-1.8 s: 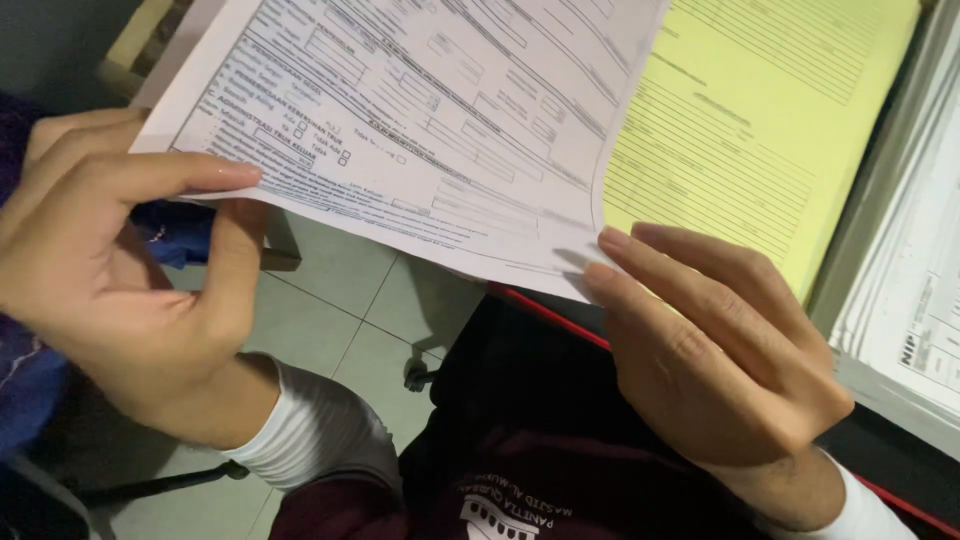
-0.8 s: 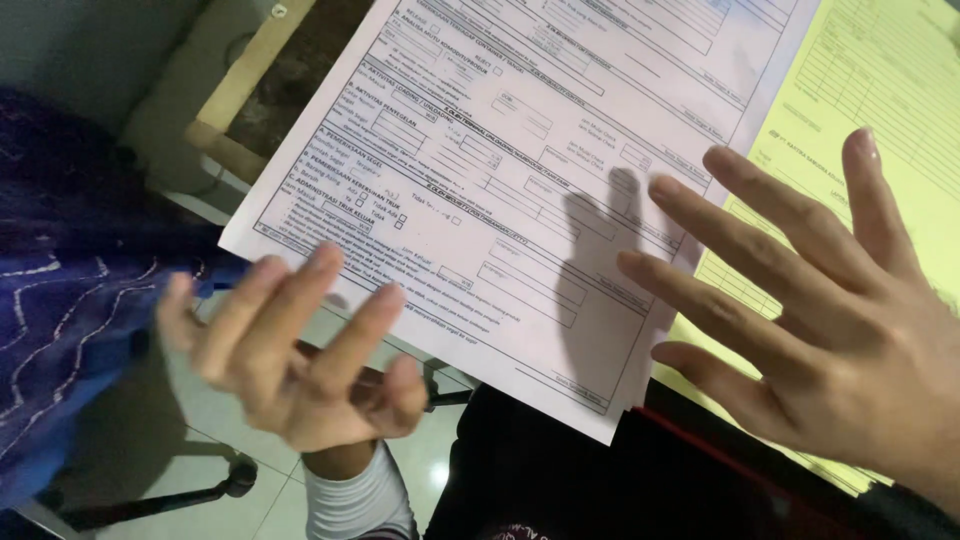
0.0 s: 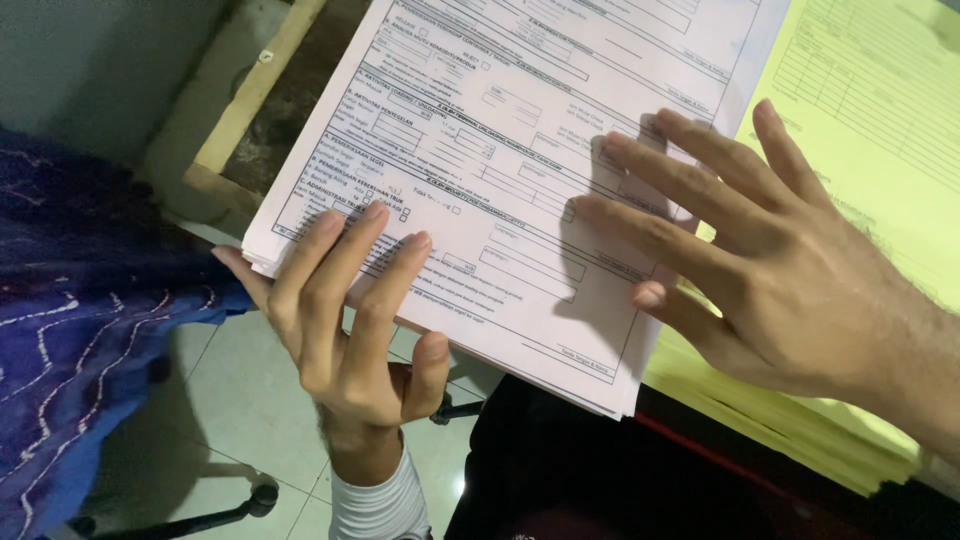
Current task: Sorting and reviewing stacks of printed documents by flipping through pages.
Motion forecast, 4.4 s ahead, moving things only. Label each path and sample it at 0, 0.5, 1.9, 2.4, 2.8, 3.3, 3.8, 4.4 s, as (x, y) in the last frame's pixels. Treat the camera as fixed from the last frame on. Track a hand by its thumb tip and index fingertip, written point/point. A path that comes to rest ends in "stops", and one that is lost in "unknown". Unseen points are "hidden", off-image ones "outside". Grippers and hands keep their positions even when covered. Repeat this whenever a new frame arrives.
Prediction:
pink form with dense text sections: (552, 98) (551, 96) (458, 83) stops
left hand: (431, 341)/(420, 255) (527, 380)/(522, 298) (616, 364)/(540, 191) (618, 348)/(561, 189) (620, 284)/(545, 214) outside outside outside
right hand: (640, 299)/(595, 211) (528, 295)/(451, 188) unknown

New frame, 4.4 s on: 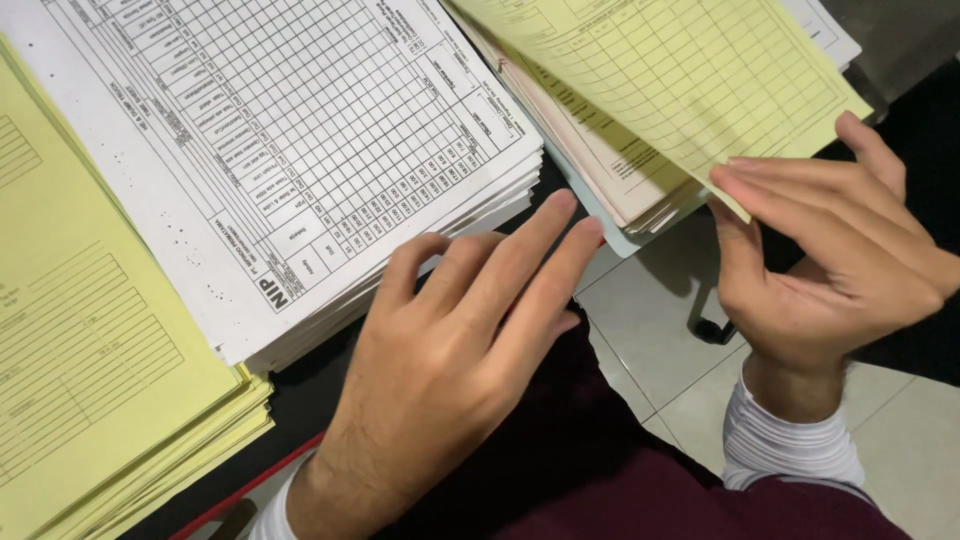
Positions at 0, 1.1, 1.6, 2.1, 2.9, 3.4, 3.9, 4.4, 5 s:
yellow grid form with black bar: (653, 37) (178, 239) outside outside outside outside outside stops
left hand: (575, 288)/(588, 220) outside (40, 539)/(47, 520) outside/(24, 518) (104, 473)/(51, 439) (108, 463)/(50, 429) (96, 415)/outside (63, 427)/outside (105, 427)/outside
right hand: (717, 168)/(716, 185) (375, 313)/(346, 343) (138, 403)/(90, 426) (127, 423)/(87, 443) (109, 429)/(41, 391) unknown

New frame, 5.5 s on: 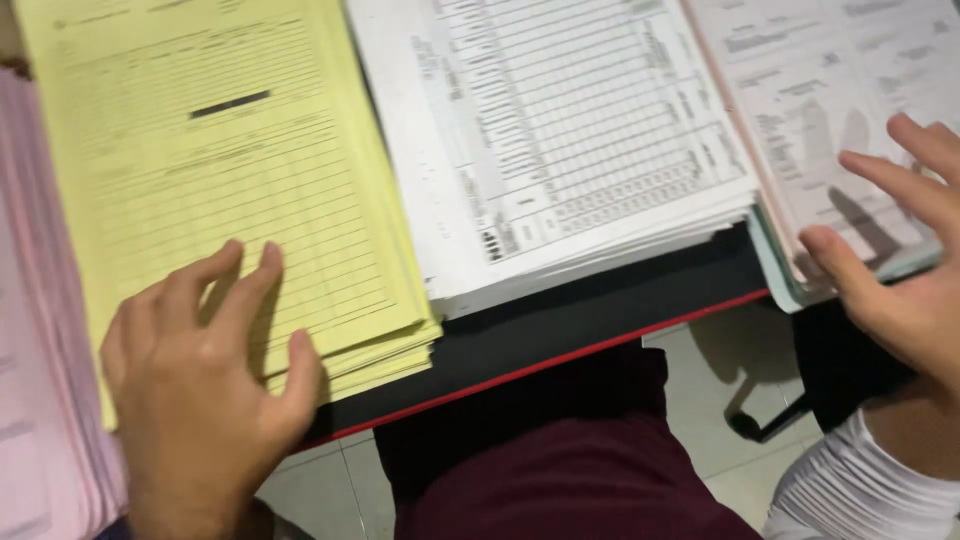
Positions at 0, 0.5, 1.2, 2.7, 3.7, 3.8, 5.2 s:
white form with four slips: (847, 67) (847, 67) (838, 78) (529, 19) (522, 20) (524, 18) (544, 21)
left hand: (301, 336)/(274, 249) (657, 287)/(675, 230) (872, 218)/outside (533, 254)/(497, 227) (502, 260)/(481, 238) (501, 260)/(481, 237) (580, 307)/(564, 217)

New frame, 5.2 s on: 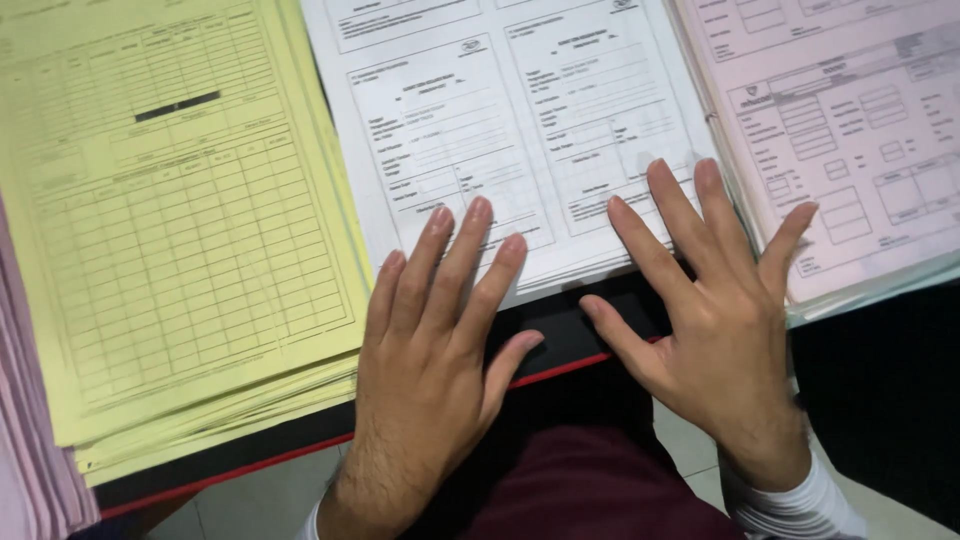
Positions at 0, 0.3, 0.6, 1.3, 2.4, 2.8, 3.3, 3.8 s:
pink docket form: (840, 67) (840, 67) (840, 67) (819, 61) (533, 115) (207, 217) outside outside
left hand: (540, 330)/(517, 241) (537, 342)/(517, 246) (537, 345)/(514, 248) (544, 332)/(521, 258) (437, 414)/(462, 419) outside outside outside
right hand: (587, 292)/(613, 207) (779, 252)/(822, 193) (812, 238)/(839, 186) (933, 293)/(871, 250) (746, 324)/(710, 302) (443, 360)/(412, 383) outside outside

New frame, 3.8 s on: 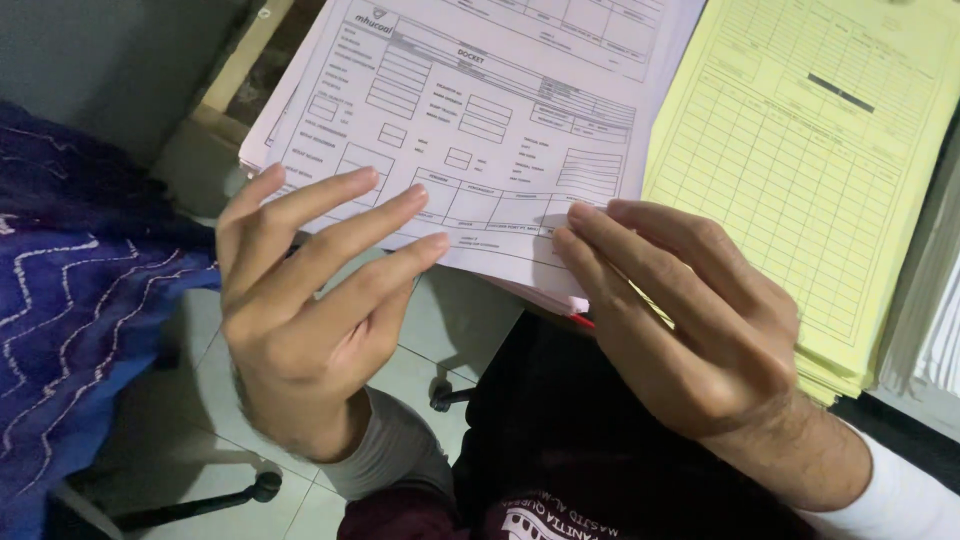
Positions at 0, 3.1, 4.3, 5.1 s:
pink docket form: (487, 52) (514, 53) stops
left hand: (413, 224)/(443, 242) (533, 221)/(485, 95) (567, 258)/(480, 92) (590, 272)/(512, 109)
right hand: (576, 260)/(570, 238) (477, 41)/outside (612, 423)/(525, 246) (838, 433)/(865, 320)

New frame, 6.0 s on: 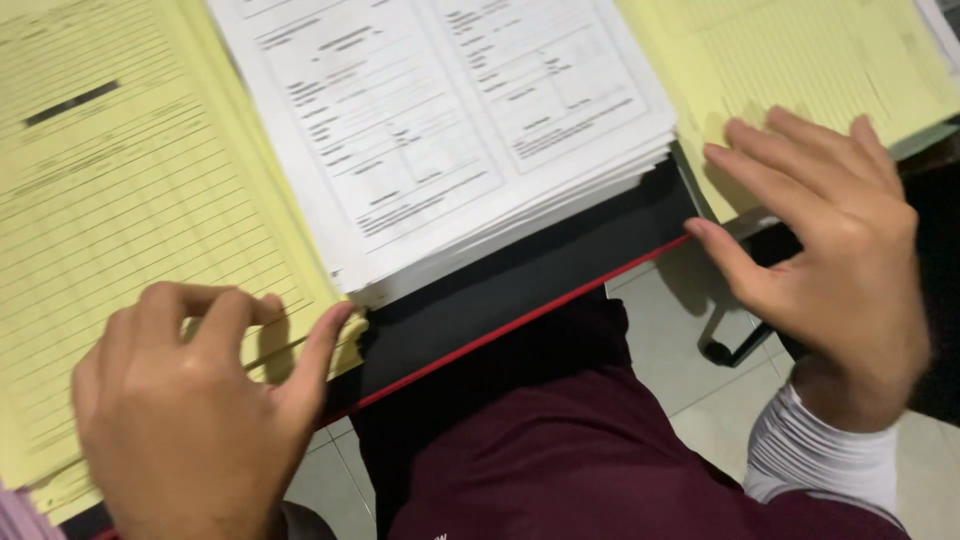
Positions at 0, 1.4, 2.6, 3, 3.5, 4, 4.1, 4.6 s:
yellow landscape table form: (795, 37) (540, 141) (363, 134) (227, 206) (42, 268) (67, 221) (66, 220) (56, 205)
left hand: (342, 309)/(267, 333) (371, 261)/(416, 241) (321, 486)/(231, 349) (183, 410)/(183, 403) (101, 488)/(64, 467) (193, 395)/(92, 352) (191, 410)/(92, 354) (209, 427)/(111, 348)
right hand: (690, 217)/(707, 158) (748, 346)/(717, 289) (556, 266)/(562, 291) (431, 312)/(420, 334) (136, 408)/(127, 406) (177, 409)/(108, 378) (215, 397)/(136, 363) (129, 344)/(72, 278)

